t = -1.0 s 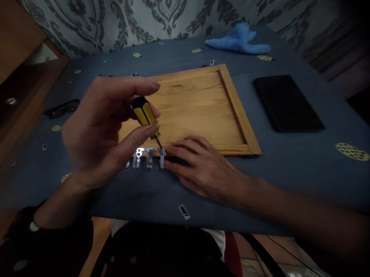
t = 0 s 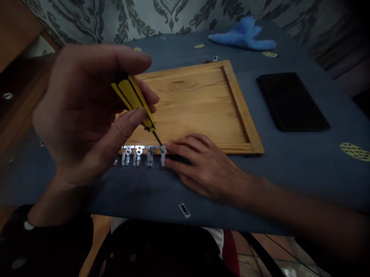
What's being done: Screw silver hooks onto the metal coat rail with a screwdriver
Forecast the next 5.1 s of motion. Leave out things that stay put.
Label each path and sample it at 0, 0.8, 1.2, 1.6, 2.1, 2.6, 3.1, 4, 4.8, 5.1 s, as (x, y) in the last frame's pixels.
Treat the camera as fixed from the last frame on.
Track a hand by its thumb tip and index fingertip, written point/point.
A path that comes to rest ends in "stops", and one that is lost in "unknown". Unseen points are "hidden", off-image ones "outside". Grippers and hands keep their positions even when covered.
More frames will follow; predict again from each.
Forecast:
yellow and black screwdriver: hidden hidden hidden (150, 116) hidden hidden hidden (154, 119) (147, 115) (143, 114)

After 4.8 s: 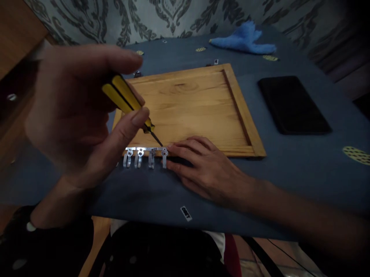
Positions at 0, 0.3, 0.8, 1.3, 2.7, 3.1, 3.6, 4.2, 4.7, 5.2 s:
yellow and black screwdriver: (150, 119) (147, 118) (154, 120) (150, 124) (141, 115) stops
right hand: (176, 169)/(163, 164) (177, 170)/(163, 164) (176, 170)/(163, 164) (177, 172)/(163, 164) (178, 170)/(162, 164) (169, 174)/(161, 162) (175, 171)/(161, 163) (178, 170)/(162, 164) (179, 170)/(155, 164) (180, 170)/(161, 166)

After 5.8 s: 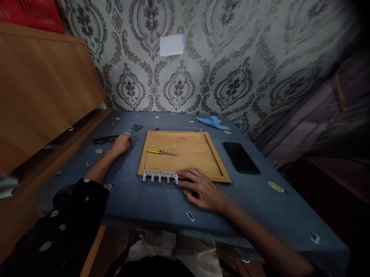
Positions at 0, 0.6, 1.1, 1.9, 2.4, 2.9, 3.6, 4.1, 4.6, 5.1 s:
yellow and black screwdriver: (161, 152) (161, 152) (161, 152) (161, 152) (161, 152) (161, 152) (161, 152) (162, 152) (163, 145) (172, 146)

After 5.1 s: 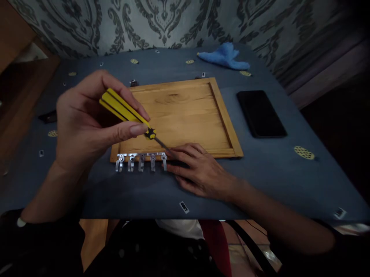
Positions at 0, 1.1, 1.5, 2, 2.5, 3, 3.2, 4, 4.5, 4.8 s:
yellow and black screwdriver: (138, 122) (151, 135) (154, 137) (152, 138) (157, 136) (146, 128) (146, 130) (157, 138) (158, 139) (154, 137)
left hand: (155, 130)/(139, 103) (156, 139)/(166, 115) (157, 144)/(177, 114) (162, 144)/(172, 121) (167, 144)/(176, 117) (159, 133)/(172, 97) (159, 133)/(173, 99) (166, 142)/(179, 125) (170, 143)/(171, 128) (166, 142)/(170, 125)

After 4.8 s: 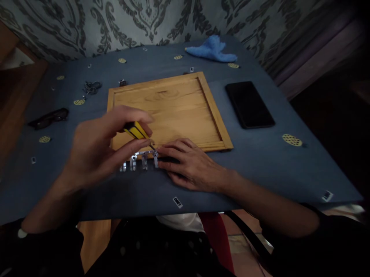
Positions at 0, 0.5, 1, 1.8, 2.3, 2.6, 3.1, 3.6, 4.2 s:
yellow and black screwdriver: (140, 135) (130, 122) (140, 133) (158, 131) stops
left hand: (150, 139)/(150, 122) (132, 119)/(122, 114) (139, 132)/(136, 131) (157, 167)/(161, 140) (153, 141)/(154, 142) (153, 142)/(154, 145) (154, 143)/(153, 147) (153, 137)/(153, 141) (157, 151)/(156, 151)

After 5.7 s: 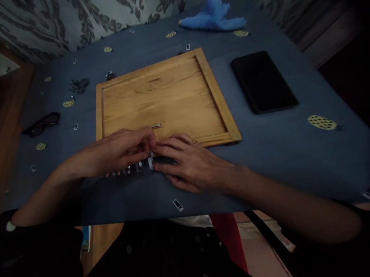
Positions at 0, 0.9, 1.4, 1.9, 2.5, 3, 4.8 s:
left hand: (150, 153)/(152, 151) (151, 154)/(153, 151) (153, 153)/(153, 150) (153, 154)/(153, 149) (149, 166)/(148, 149) (151, 166)/(151, 143) unknown

